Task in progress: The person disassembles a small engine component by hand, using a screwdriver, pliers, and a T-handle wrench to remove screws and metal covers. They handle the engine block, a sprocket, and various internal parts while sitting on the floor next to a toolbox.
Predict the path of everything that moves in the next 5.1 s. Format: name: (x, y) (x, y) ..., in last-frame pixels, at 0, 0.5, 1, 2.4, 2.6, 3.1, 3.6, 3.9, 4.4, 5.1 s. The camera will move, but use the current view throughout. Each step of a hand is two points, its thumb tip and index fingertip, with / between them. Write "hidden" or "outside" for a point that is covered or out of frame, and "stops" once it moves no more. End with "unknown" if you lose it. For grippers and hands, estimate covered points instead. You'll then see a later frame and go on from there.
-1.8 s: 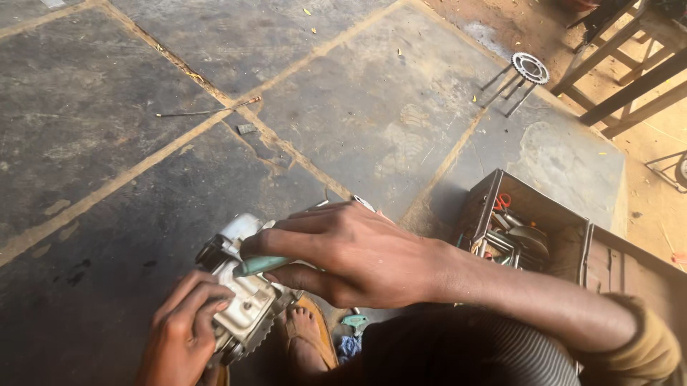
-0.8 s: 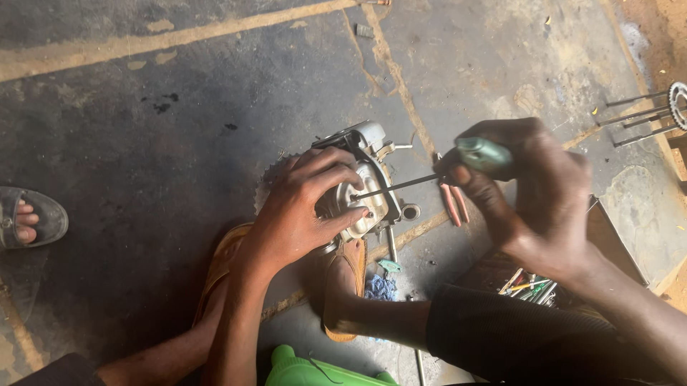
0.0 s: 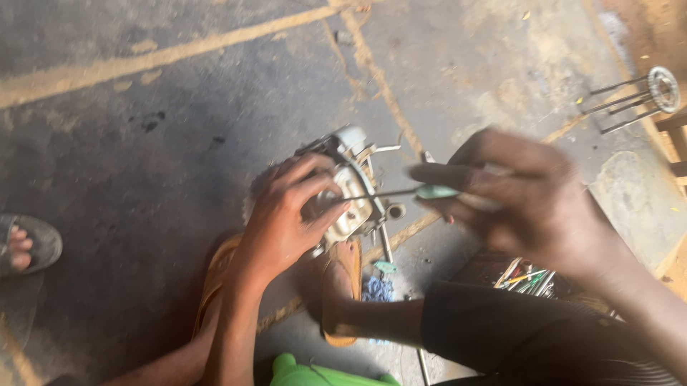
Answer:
green T-handle wrench: (427, 192) (439, 179) (448, 174) (457, 192) (447, 189) (458, 189) (468, 187) (467, 189) (475, 184) (490, 177)
left hand: (346, 209)/(338, 197) (346, 208)/(340, 196) (345, 206)/(340, 195) (366, 207)/(371, 198) (377, 213)/(380, 200) (368, 199)/(381, 200) (366, 199)/(382, 196) (368, 198)/(384, 194) (349, 260)/(366, 160) (350, 250)/(350, 159)
right hand: (425, 195)/(418, 173) (438, 198)/(434, 156) (447, 221)/(434, 146) (471, 217)/(450, 146) (461, 200)/(464, 129) (464, 225)/(444, 159) (502, 159)/(477, 140) (479, 200)/(471, 156) (479, 196)/(475, 163) (465, 127)/(476, 137)

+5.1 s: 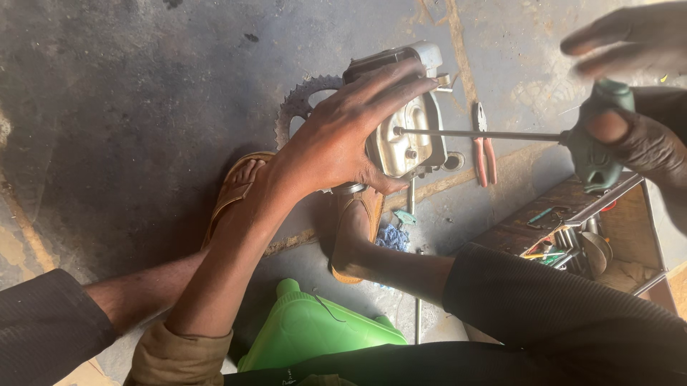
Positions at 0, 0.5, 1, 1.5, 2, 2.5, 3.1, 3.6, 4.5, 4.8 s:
green T-handle wrench: (585, 142) (596, 117) (591, 141) (578, 164) (584, 146) (574, 141) (551, 141) (452, 150) (456, 149) (476, 151)
small metal engine with sprocket: (389, 122) (390, 118) (388, 119) (389, 122) (389, 121) (386, 122) (383, 117) (385, 125) (390, 136) (394, 137)
right hand: (583, 71)/(579, 91) (503, 105)/(527, 92) (481, 135)/(509, 104) (478, 137)/(503, 102) (475, 146)/(497, 107) (470, 157)/(487, 117) (480, 175)/(491, 133) (499, 197)/(494, 154) (502, 153)/(492, 140) (539, 135)/(517, 148)

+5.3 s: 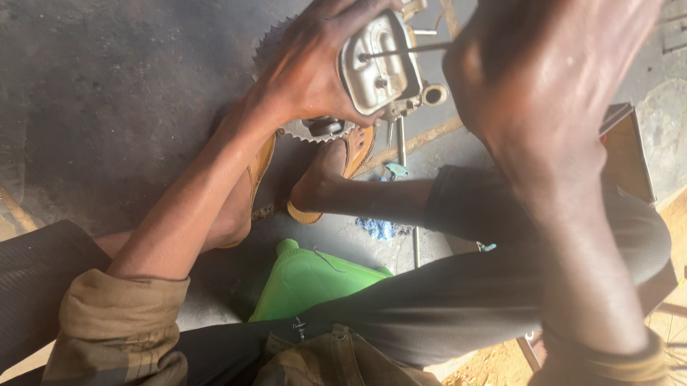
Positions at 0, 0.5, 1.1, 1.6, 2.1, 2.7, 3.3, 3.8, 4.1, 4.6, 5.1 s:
green T-handle wrench: (427, 48) hidden hidden outside (487, 30) (570, 51) (576, 34) (576, 17) (570, 51) (563, 60) (524, 46)
small metal engine with sprocket: (367, 66) (365, 66) (354, 79) (348, 57) (359, 45) (368, 54) (369, 53) (368, 50) (369, 51) (365, 48) (379, 42)
left hand: (371, 118)/(388, 7) (368, 119)/(380, 15) (367, 96)/outside (341, 101)/outside (334, 102)/outside (353, 114)/(412, 35) (353, 120)/(413, 35) (354, 120)/(416, 31) (357, 117)/(415, 31) (414, 98)/(434, 63) (420, 87)/(431, 68)

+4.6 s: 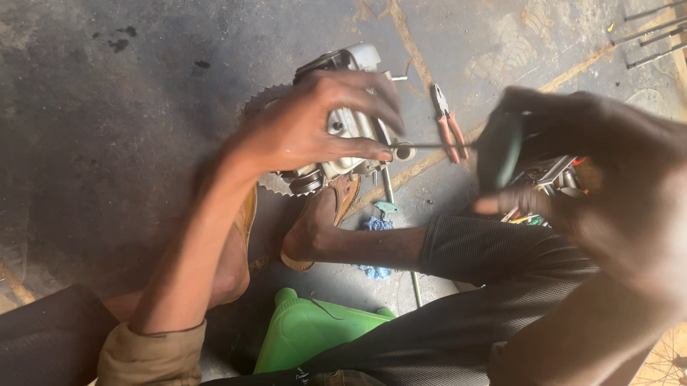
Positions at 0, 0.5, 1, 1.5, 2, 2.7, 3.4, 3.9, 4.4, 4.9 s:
green T-handle wrench: (492, 147) (468, 122) (443, 121) (452, 146) (454, 132) (454, 134) (459, 106) (440, 134) (509, 124) (431, 135)
small metal engine with sprocket: (335, 127) (347, 121) (356, 111) (353, 113) (350, 115) (346, 117) (351, 119) (353, 133) (360, 120) (355, 121)
left hand: (384, 164)/(397, 134) (387, 154)/(395, 137) (368, 148)/(384, 137) (370, 146)/(381, 137) (367, 145)/(379, 135) (364, 142)/(379, 132) (372, 154)/(386, 126) (358, 163)/(380, 92) (346, 186)/(393, 104) (346, 182)/(389, 110)
right hand: (482, 187)/(498, 109) (509, 151)/(515, 116) (472, 123)/(494, 135) (476, 129)/(486, 96) (487, 174)/(511, 87) (489, 181)/(490, 116) (433, 105)/(441, 106) (451, 102)/(444, 106) (506, 30)/(495, 65) (534, 64)/(503, 99)

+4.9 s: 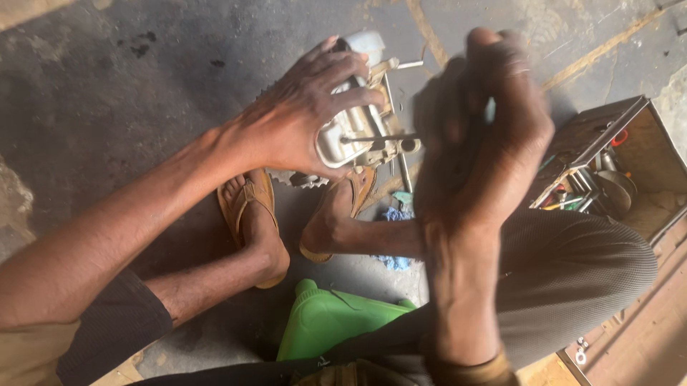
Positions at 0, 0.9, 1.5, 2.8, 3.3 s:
green T-handle wrench: (403, 137) (399, 137) (415, 154) (454, 114) (498, 130)
small metal engine with sprocket: (343, 118) (342, 125) (344, 132) (351, 115) (351, 114)
left hand: (339, 182)/(378, 104) (310, 196)/(379, 107) (331, 195)/(377, 115) (336, 184)/(383, 98) (346, 179)/(385, 100)
right hand: (511, 51)/(480, 93) (414, 183)/(437, 153) (410, 232)/(444, 153) (503, 38)/(508, 31) (511, 150)/(466, 71)

